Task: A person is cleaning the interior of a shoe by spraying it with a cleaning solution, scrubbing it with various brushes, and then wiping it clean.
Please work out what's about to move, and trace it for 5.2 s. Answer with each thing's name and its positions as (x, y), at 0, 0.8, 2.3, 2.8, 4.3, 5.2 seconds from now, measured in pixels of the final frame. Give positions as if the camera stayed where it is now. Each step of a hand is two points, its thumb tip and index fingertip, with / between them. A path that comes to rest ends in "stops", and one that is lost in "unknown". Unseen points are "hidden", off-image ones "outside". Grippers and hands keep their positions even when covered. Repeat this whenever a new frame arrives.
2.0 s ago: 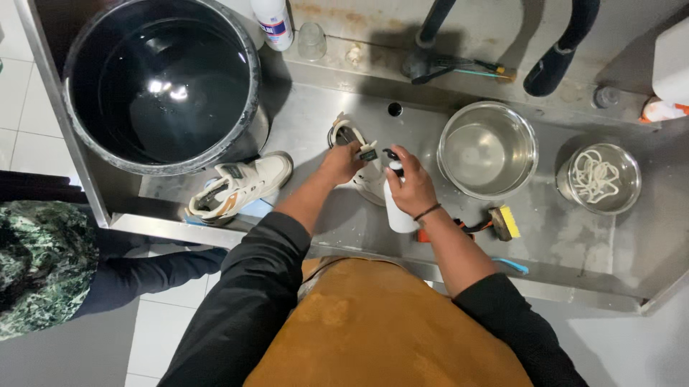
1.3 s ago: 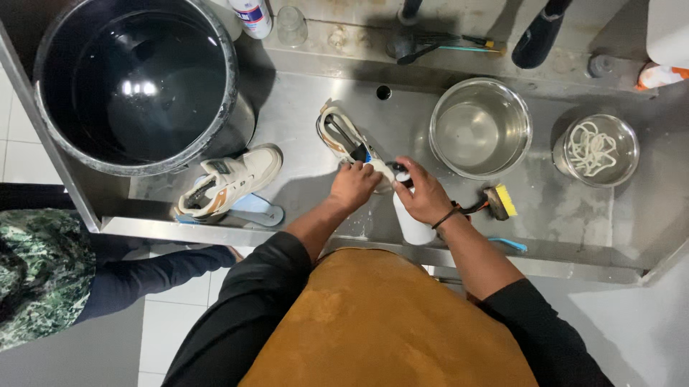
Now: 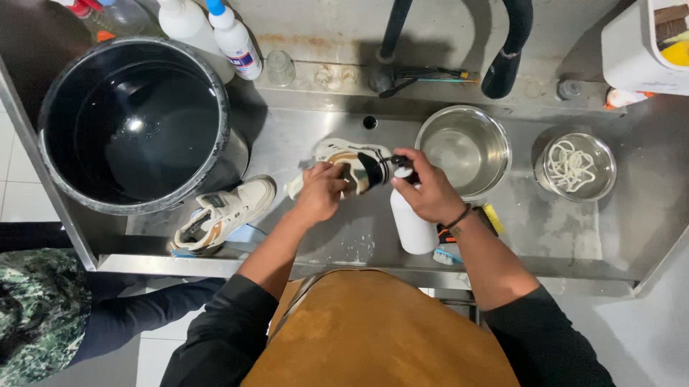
white sneaker: (344, 169) (344, 184) (328, 190) (325, 191) (327, 198) (326, 198)
white pump bottle with black top: (412, 212) (451, 206) (553, 247) stops
yellow-bristled scrub brush: (489, 219) hidden (491, 231) (440, 184) (390, 203) (389, 224)
left hand: (343, 190)/(344, 195) (345, 202)/(354, 199) (328, 181)/(313, 202) (321, 180)/(316, 199) (327, 203)/(315, 199) (325, 201)/(324, 196)
right hand: (396, 180)/(398, 151) (469, 188)/(498, 164) (493, 237)/(503, 225) (434, 179)/(439, 159) (387, 197)/(385, 190) (385, 227)/(386, 216)

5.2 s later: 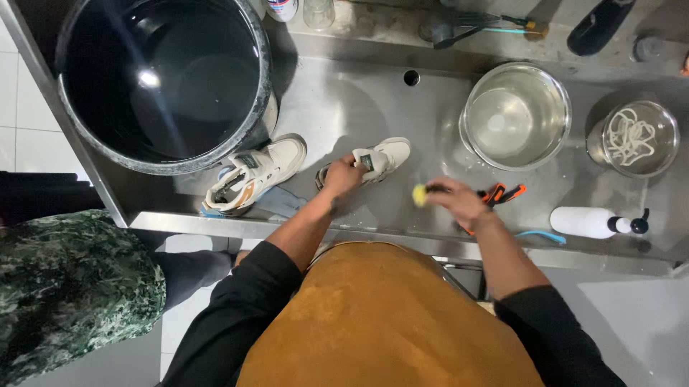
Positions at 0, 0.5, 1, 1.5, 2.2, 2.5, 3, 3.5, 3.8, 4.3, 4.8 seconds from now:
yellow-bristled scrub brush: (427, 193) (399, 157) (372, 164) (367, 161) (366, 164) (374, 160) (373, 165) (368, 169) (393, 161) (381, 170) (376, 162)
left hand: (365, 167)/(363, 161) (366, 177)/(356, 149) (367, 181)/(360, 156) (366, 176)/(348, 153) (368, 175)/(358, 167) (369, 180)/(356, 164) (369, 181)/(360, 159) (361, 196)/(358, 156) (361, 171)/(362, 157) (355, 161)/(357, 157) (362, 175)/(350, 156)
right hand: (428, 198)/(427, 186) (394, 162)/(404, 147) (363, 171)/(368, 159) (369, 162)/(370, 146) (364, 160)/(361, 147) (374, 158)/(372, 147) (367, 173)/(372, 158) (360, 181)/(364, 164) (384, 165)/(391, 155) (372, 184)/(378, 169) (373, 164)/(377, 150)

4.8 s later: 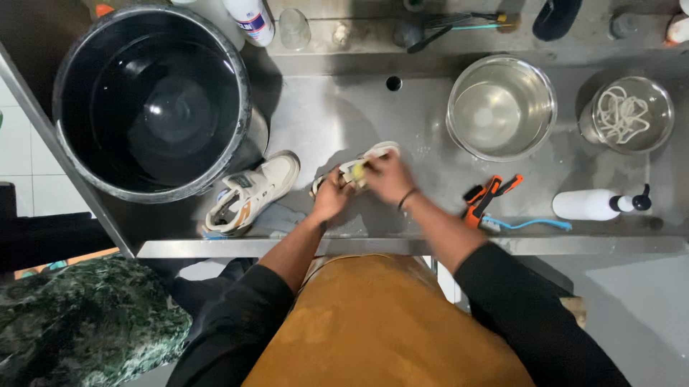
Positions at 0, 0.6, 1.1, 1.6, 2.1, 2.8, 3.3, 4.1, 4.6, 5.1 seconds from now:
white sneaker: (356, 171) (355, 172) (355, 171) (355, 172) (357, 173) (360, 173) (358, 178) (351, 187) stops
yellow-bristled scrub brush: (364, 169) (384, 152) (365, 170) (357, 165) (363, 173) (414, 152) (437, 132) (395, 156) (384, 162) (412, 158)
left hand: (352, 183)/(338, 166) (357, 183)/(350, 175) (359, 188)/(351, 176) (359, 182)/(352, 175) (367, 187)/(357, 166) (355, 184)/(352, 174) (375, 184)/(369, 162) (374, 164)/(364, 168) (366, 169)/(365, 167) (371, 174)/(372, 174)
right hand: (361, 171)/(364, 157) (377, 155)/(382, 149) (357, 177)/(356, 162) (354, 164)/(352, 152) (358, 179)/(362, 165) (401, 162)/(414, 140) (436, 136)/(442, 124) (390, 155)/(397, 147) (379, 173)/(384, 162) (404, 168)/(413, 149)

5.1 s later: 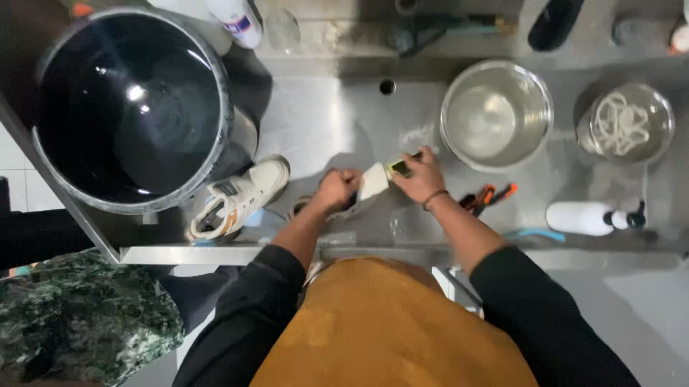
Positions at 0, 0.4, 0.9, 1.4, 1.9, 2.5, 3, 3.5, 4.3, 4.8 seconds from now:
yellow-bristled scrub brush: (403, 166) (377, 184) (392, 164) (389, 169) (370, 182) (395, 176) (387, 154) (387, 148) (387, 140) (390, 152)
left hand: (361, 180)/(362, 179) (361, 183)/(363, 181) (356, 205)/(366, 182) (353, 205)/(363, 182) (356, 195)/(358, 181) (367, 213)/(372, 197) (354, 210)/(364, 194) (351, 216)/(362, 191) (355, 219)/(363, 191) (352, 209)/(363, 188)
right hand: (394, 175)/(404, 156) (372, 190)/(376, 172) (389, 168)/(389, 162) (384, 180)/(390, 164) (365, 197)/(368, 178) (389, 189)/(392, 166) (379, 157)/(390, 143) (378, 155)/(386, 138) (379, 148)/(387, 132) (381, 157)/(393, 144)

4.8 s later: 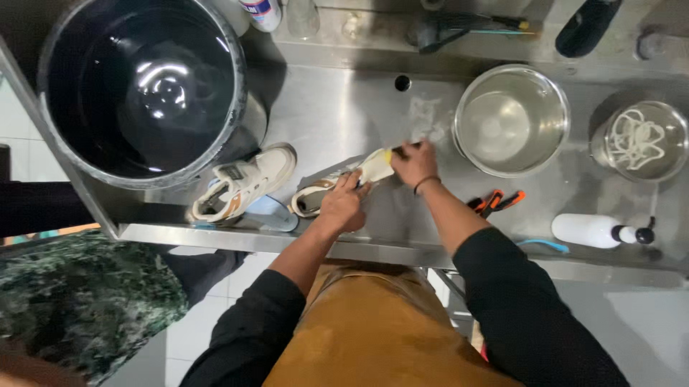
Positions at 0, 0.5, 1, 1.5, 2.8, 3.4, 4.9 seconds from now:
yellow-bristled scrub brush: (401, 153) (390, 168) (378, 182) (377, 163) (431, 119) (491, 127) (377, 165)
left hand: (358, 209)/(371, 188) (357, 209)/(371, 189) (357, 225)/(367, 200) (358, 214)/(369, 187) (365, 215)/(373, 187) (370, 170)/(367, 163) (351, 181)/(350, 178)
right hand: (391, 158)/(404, 145) (380, 174)/(394, 158) (371, 193)/(377, 178) (368, 171)/(377, 153) (422, 132)/(424, 117) (483, 133)/(505, 114) (375, 166)/(376, 156)

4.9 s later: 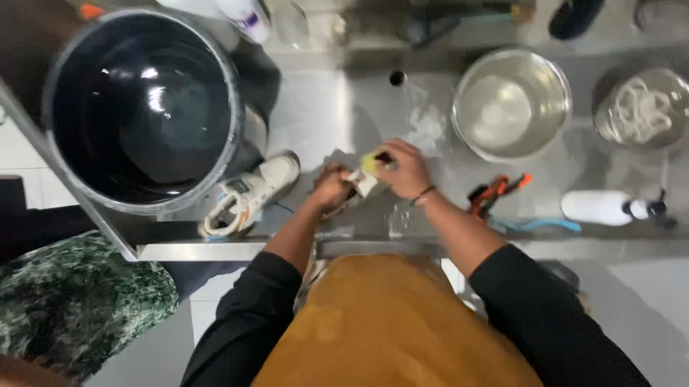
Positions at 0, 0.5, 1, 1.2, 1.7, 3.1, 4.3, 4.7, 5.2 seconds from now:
yellow-bristled scrub brush: (378, 161) (498, 124) (346, 195) (366, 168) (368, 173) (385, 160) (371, 163) (339, 185) (350, 172)
left hand: (354, 179)/(352, 176) (355, 194)/(354, 172) (348, 199)/(339, 190) (351, 205)/(342, 188) (345, 208)/(332, 180) (345, 209)/(330, 176) (348, 195)/(321, 167) stops
right hand: (376, 163)/(376, 152) (485, 124)/(501, 114) (339, 199)/(340, 184) (364, 169)/(369, 163) (367, 175)/(373, 168) (373, 164)/(381, 154) (367, 165)/(368, 152) (339, 192)/(336, 182) (351, 175)/(352, 165)

